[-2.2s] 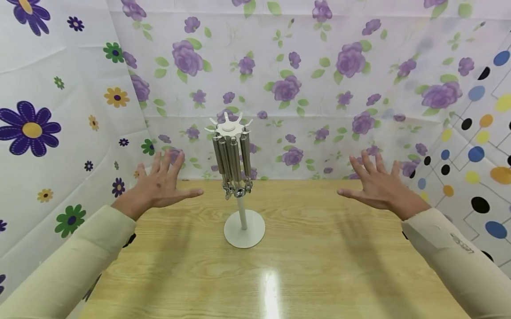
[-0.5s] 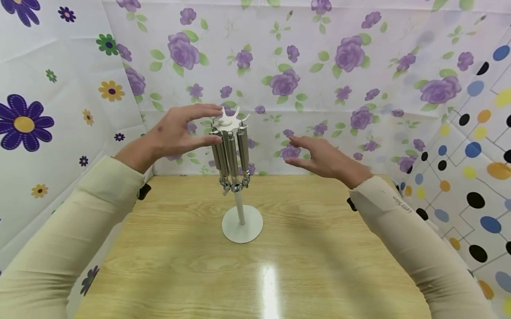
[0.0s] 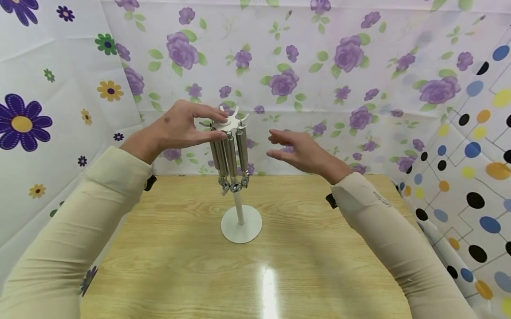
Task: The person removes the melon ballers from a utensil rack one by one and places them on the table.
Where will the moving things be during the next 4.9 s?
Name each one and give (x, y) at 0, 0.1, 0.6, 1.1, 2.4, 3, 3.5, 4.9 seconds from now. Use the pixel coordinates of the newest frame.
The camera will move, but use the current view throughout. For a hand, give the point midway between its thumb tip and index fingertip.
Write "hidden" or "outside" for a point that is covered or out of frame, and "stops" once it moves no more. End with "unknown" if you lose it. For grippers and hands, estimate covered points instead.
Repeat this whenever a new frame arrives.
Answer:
steel melon baller: hidden hidden hidden (244, 156) (268, 151) (274, 156) (277, 163) (282, 193)
right hand: (266, 143) (261, 142) (245, 140) (239, 143) (263, 144) (269, 149) (272, 155) (277, 184)

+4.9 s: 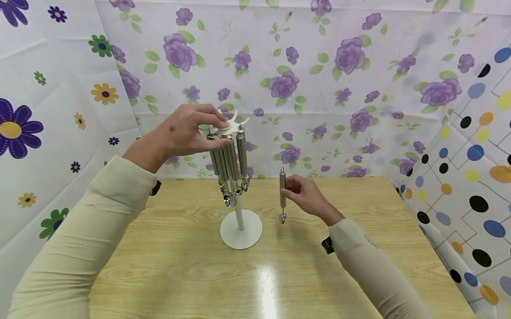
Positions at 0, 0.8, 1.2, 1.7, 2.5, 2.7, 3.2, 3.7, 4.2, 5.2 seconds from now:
steel melon baller: (283, 197) (281, 204) (278, 211) (278, 216) (276, 222) stops
right hand: (277, 188) (277, 194) (274, 200) (274, 205) (274, 210) (273, 211) (272, 212) (272, 212) (277, 208) (269, 171)

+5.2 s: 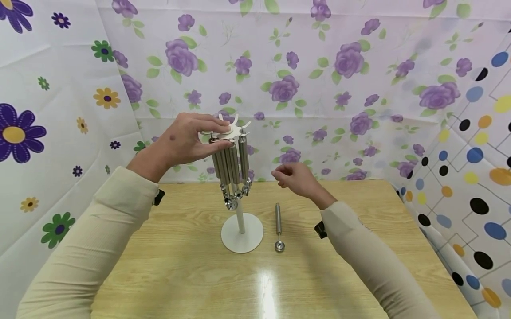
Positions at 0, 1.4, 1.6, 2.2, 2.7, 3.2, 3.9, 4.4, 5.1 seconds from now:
steel melon baller: hidden hidden (249, 154) (261, 155) (270, 162) (280, 169) (287, 176) (289, 180) (292, 187)
right hand: (270, 174) (241, 153) (243, 152) (257, 154) (266, 161) (276, 167) (282, 173) (285, 176) (288, 184)

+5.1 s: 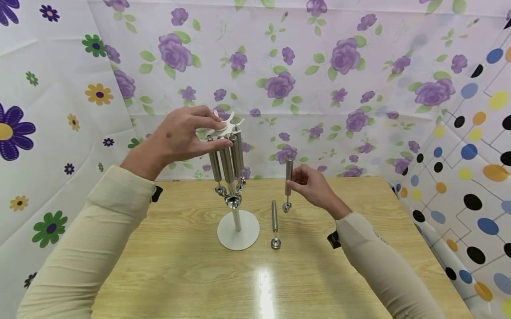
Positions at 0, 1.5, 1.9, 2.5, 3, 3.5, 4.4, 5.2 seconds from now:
steel melon baller: (288, 184) (292, 208) (291, 215) (291, 221) stops
right hand: (284, 181) (287, 203) (287, 209) (286, 213) stops

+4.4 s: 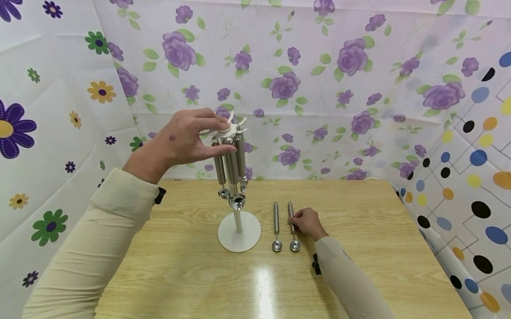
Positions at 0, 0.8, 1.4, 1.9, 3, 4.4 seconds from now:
left hand: (229, 141) (226, 132) stops
right hand: (287, 219) (287, 218) (289, 215) (289, 191) (270, 167) (247, 150)

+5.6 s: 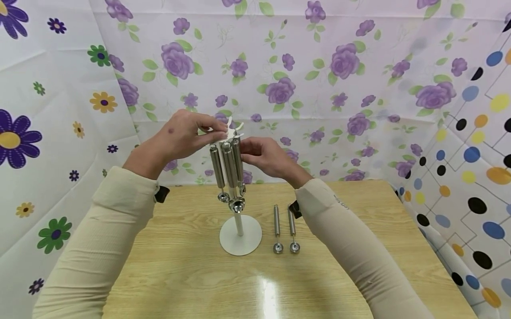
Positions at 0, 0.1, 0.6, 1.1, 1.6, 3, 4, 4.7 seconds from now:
steel melon baller: hidden hidden (248, 155) (260, 165) (276, 180) (303, 198) (311, 207) (313, 213)
right hand: (234, 153) (235, 152) (242, 148) (256, 160) (272, 175) (297, 192) (306, 201) (308, 205)

